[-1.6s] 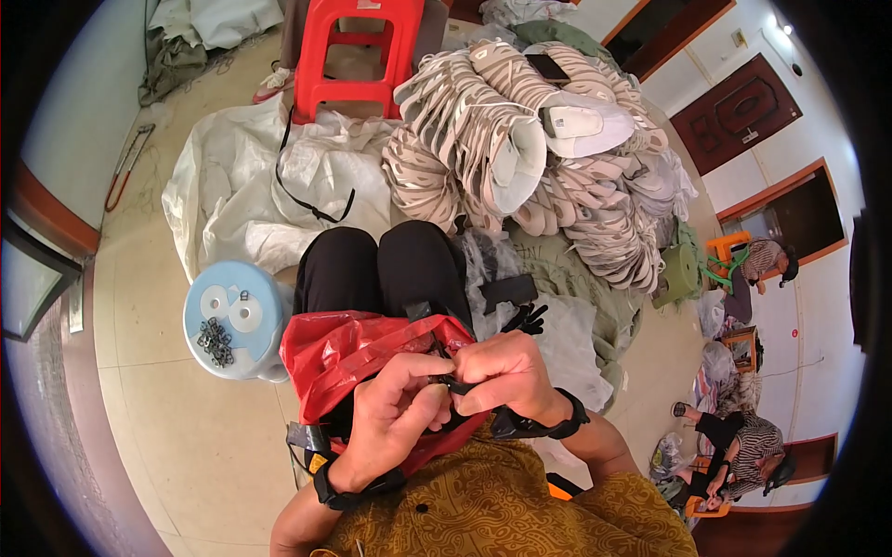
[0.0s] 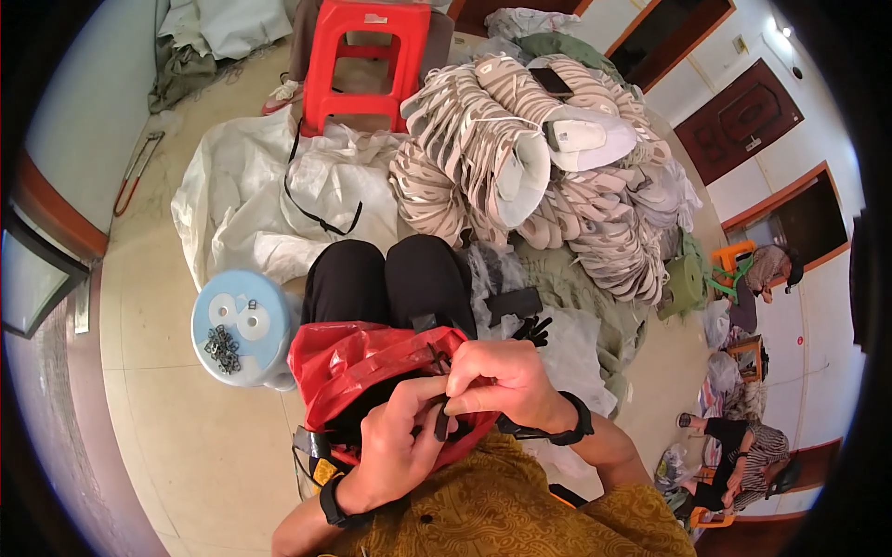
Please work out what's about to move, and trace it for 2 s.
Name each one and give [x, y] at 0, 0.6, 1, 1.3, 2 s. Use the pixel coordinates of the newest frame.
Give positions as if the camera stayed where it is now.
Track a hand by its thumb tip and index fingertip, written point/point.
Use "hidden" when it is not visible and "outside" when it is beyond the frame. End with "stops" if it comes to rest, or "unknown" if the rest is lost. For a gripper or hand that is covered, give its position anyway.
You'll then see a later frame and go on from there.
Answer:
black strap with small buckle: [443, 415] [439, 395] [444, 360] [444, 368] [437, 369]
left hand: [443, 405]/[445, 389] [432, 407]/[439, 382] [444, 365]/[441, 341] [439, 386]/[439, 350] [423, 381]/[424, 372]
right hand: [448, 408]/[458, 391] [453, 403]/[453, 381] [455, 371]/[458, 351] [453, 373]/[457, 357] [448, 375]/[415, 360]

